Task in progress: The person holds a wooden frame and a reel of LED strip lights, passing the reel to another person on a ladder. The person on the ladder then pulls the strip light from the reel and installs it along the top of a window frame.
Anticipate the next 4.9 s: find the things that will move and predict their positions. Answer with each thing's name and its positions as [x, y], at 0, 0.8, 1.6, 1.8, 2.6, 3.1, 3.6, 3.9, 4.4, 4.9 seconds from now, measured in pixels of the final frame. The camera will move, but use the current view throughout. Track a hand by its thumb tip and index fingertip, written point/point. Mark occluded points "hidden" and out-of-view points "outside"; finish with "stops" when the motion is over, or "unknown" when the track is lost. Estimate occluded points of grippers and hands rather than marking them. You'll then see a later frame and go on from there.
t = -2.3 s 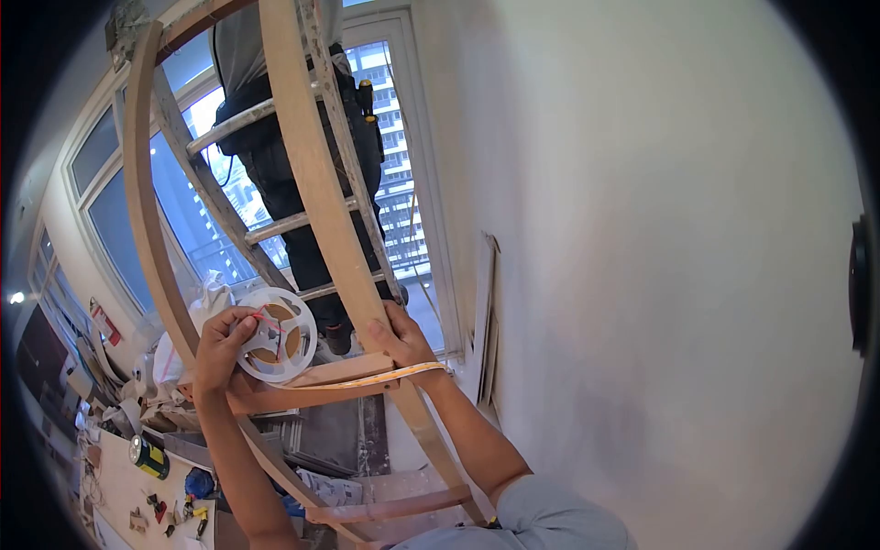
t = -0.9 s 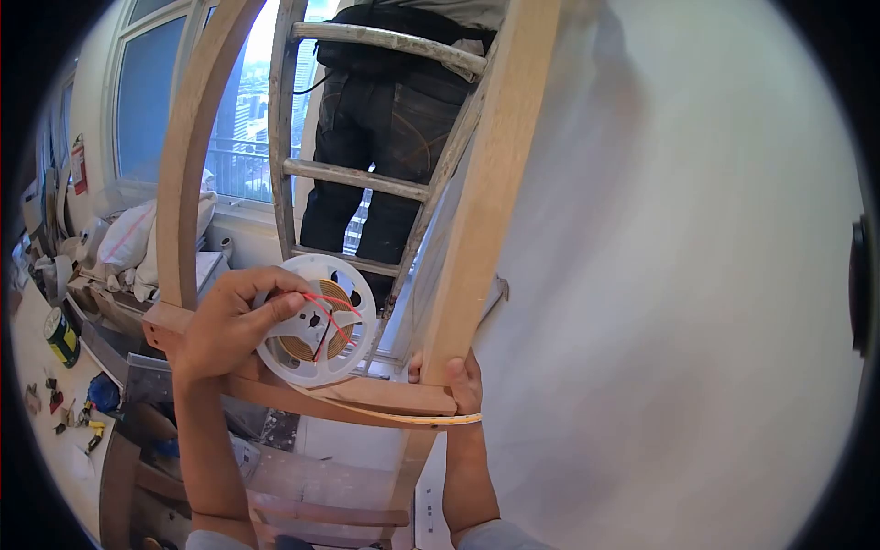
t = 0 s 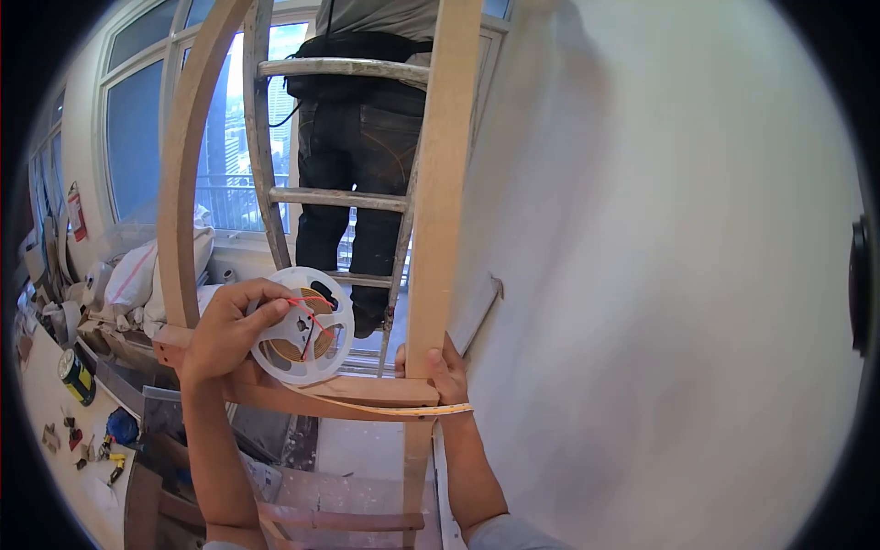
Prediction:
right hand: [434, 350]/[413, 328] [432, 350]/[413, 334] [421, 348]/[410, 331] stops

